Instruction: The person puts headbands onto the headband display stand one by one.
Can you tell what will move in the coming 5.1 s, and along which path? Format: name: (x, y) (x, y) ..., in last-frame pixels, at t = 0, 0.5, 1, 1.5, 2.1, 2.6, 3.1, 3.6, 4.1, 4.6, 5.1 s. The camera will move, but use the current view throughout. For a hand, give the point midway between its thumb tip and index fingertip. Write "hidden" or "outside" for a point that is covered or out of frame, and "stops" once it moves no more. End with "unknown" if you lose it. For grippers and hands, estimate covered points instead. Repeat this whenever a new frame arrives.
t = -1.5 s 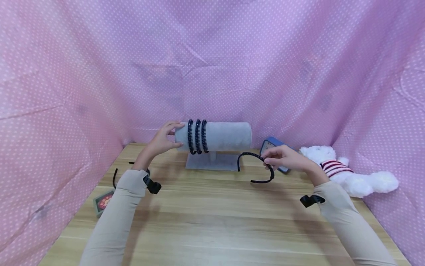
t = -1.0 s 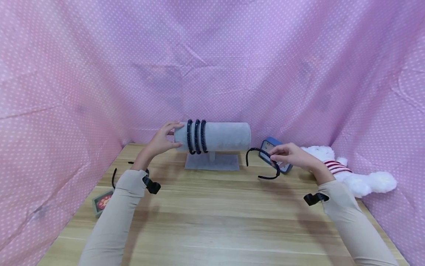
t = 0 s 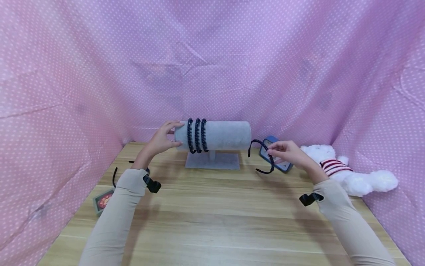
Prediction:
black toothed headband: (266, 153) (263, 146) (258, 139) (253, 136) (250, 135) (250, 135) (248, 135) (248, 135) (247, 136) (241, 136) (235, 136)
right hand: (268, 152) (264, 144) (261, 135) (253, 133) (250, 133) (250, 135) (250, 133) (249, 132) (245, 130) (239, 131) (233, 131)

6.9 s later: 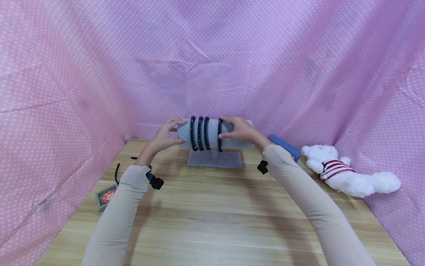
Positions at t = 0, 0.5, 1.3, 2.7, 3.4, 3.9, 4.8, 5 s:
black toothed headband: (118, 174) (118, 174) (118, 174) (118, 174) (118, 174) (118, 174) (137, 173) (137, 172)
left hand: (183, 131) (183, 131) (183, 131) (183, 131) (165, 145) (146, 166) (139, 182) (139, 182)
right hand: (218, 126) (217, 126) (213, 128) (230, 130) (239, 131) stops

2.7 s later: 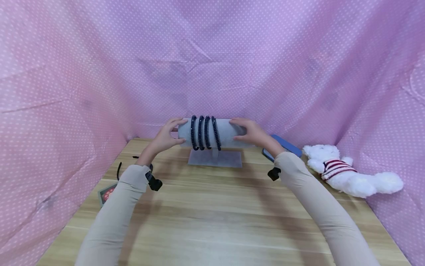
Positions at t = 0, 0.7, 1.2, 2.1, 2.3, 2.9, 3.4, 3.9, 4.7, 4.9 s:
black toothed headband: (120, 172) (120, 172) (120, 172) (138, 172) (138, 171) (141, 170) (149, 162) (149, 151) (167, 135) (169, 134)
left hand: (183, 130) (166, 144) (148, 166) (140, 181) (140, 181) (136, 182) (146, 170) (147, 151) (163, 131) (165, 130)
right hand: (230, 130) (239, 130) stops

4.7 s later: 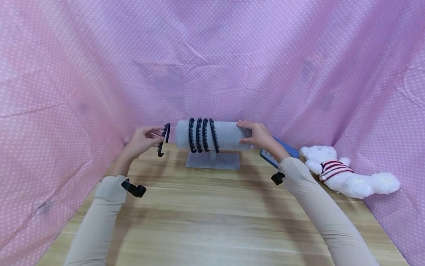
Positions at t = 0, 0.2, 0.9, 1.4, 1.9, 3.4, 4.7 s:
black toothed headband: (164, 138) (167, 137) (174, 135) (175, 135) (175, 134) (180, 134) (184, 134)
left hand: (160, 134) (163, 132) (172, 129) (175, 127) (176, 128) (177, 127) (181, 128)

